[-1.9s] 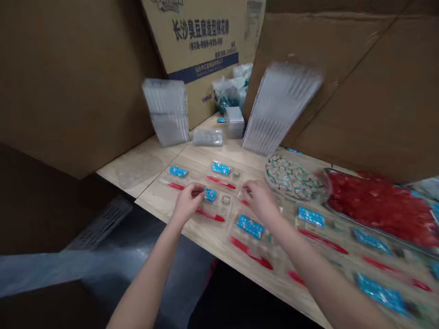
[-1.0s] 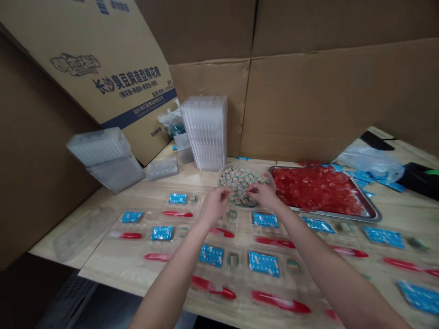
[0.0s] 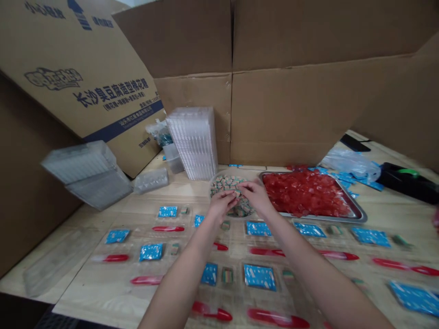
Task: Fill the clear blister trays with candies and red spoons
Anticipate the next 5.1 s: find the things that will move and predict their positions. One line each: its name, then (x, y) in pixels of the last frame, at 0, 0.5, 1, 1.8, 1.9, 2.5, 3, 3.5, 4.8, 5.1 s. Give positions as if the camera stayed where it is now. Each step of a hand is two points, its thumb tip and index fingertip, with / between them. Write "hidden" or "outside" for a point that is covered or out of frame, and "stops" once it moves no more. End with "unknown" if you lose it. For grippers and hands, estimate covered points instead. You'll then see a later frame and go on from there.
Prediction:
small green-edged candy: hidden hidden hidden hidden hidden hidden hidden (234, 196) (131, 230) (134, 230)
left hand: (237, 192)/(236, 192) (234, 190)/(236, 190) (236, 193)/(235, 193) (234, 193)/(232, 191) (235, 193)/(231, 191) (227, 193)/(223, 191) (233, 198)/(231, 194) (233, 197)/(231, 194) (116, 250)/(119, 243) (115, 250)/(119, 243)
right hand: (240, 189)/(238, 187) (240, 193)/(238, 183) (241, 192)/(239, 194) (237, 193)/(235, 192) (237, 192)/(234, 192) (241, 207)/(240, 208) (235, 197)/(235, 196) (234, 194)/(236, 194) (126, 233)/(132, 226) (135, 230)/(136, 230)

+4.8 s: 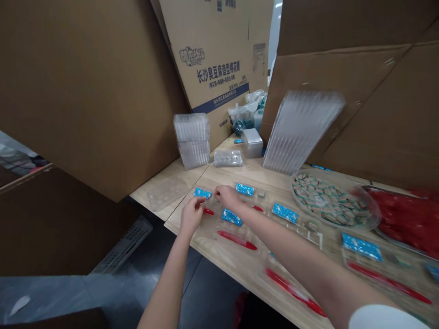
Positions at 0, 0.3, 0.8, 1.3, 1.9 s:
left hand: (204, 205)/(207, 201) (204, 205)/(206, 201) (211, 203)/(217, 199) (217, 199)/(217, 198) (216, 197)/(212, 195)
right hand: (212, 195)/(214, 192) (218, 196)/(217, 196) (249, 218)/(243, 219) outside/(354, 318) outside

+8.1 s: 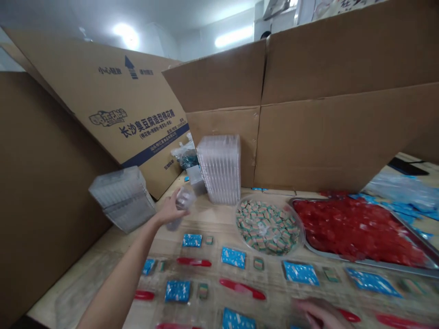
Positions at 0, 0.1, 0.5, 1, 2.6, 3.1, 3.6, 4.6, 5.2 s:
stack of clear plastic inserts: (181, 206) (186, 215) (277, 270) outside hidden (269, 314) (230, 285) (231, 285) (259, 302)
clear plastic insert: hidden hidden hidden outside (287, 233) hidden hidden hidden hidden
clear plastic insert: hidden hidden hidden hidden hidden (279, 312) (279, 230) hidden hidden
left hand: (189, 210)/(181, 188) (193, 214)/(187, 194) (287, 299)/(238, 230) unknown

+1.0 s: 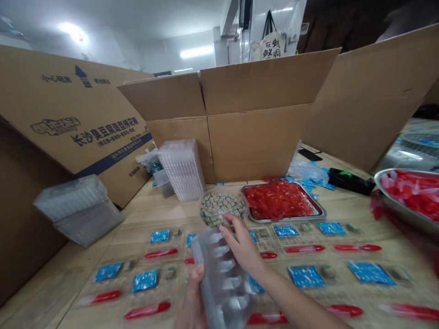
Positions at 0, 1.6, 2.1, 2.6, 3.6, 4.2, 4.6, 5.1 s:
stack of clear plastic inserts: (223, 279) hidden (208, 257) (184, 251) (186, 252) (202, 253) stops
clear plastic insert: (218, 265) (232, 210) hidden hidden hidden hidden hidden hidden
clear plastic insert: hidden hidden (214, 254) (223, 207) hidden hidden hidden hidden
clear plastic insert: hidden hidden hidden hidden hidden (209, 251) (215, 222) hidden
right hand: (225, 227)/(223, 222) (242, 193)/(244, 196) (213, 234)/(213, 241) (235, 198)/(236, 201) (222, 202)/(223, 205) (205, 230)/(206, 235) (223, 203)/(225, 206) (209, 230)/(210, 233)

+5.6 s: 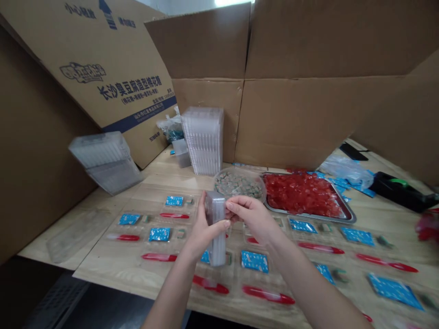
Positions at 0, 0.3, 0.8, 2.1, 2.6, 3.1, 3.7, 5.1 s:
stack of clear plastic inserts: (217, 228) (216, 229) (188, 220) (215, 229) (203, 226) (217, 230) (194, 222) (195, 227)
clear plastic insert: (224, 228) (222, 228) (236, 187) hidden hidden hidden hidden hidden
clear plastic insert: hidden hidden hidden (221, 228) (224, 203) hidden hidden hidden
clear plastic insert: hidden hidden hidden hidden hidden (223, 229) (226, 204) hidden
left hand: (229, 220)/(204, 193) (227, 220)/(202, 194) (193, 205)/(175, 191) (225, 218)/(200, 195) (213, 212)/(193, 194) unknown
right hand: (226, 204)/(225, 210) (224, 205)/(223, 210) (246, 183)/(248, 186) (223, 210)/(223, 214) (235, 189)/(235, 194) (227, 211)/(225, 214) (237, 186)/(237, 189) (240, 186)/(243, 189)

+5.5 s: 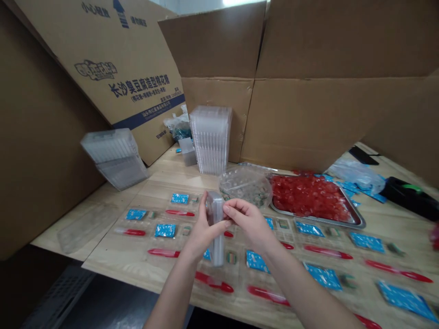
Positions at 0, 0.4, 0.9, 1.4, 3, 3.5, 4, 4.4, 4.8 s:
stack of clear plastic inserts: (217, 228) (213, 233) (199, 226) (216, 231) (191, 229) (167, 186) (174, 173) (173, 178) (173, 178)
clear plastic insert: (222, 228) (219, 231) (236, 183) hidden hidden hidden hidden hidden hidden
clear plastic insert: hidden hidden hidden hidden hidden hidden hidden (263, 214) (259, 227)
left hand: (229, 220)/(206, 193) (226, 222)/(208, 195) (208, 210)/(186, 192) (227, 224)/(206, 195) (198, 214)/(188, 198) (152, 177)/(158, 175) (171, 178)/(166, 173) (216, 251)/(217, 237) (229, 238)/(235, 217)
right hand: (223, 206)/(223, 212) (219, 208)/(219, 214) (243, 188)/(244, 191) (223, 209)/(223, 216) (251, 188)/(252, 186) (280, 228)/(276, 224) (299, 246)/(295, 241) (264, 216)/(269, 214) (269, 217)/(266, 212)

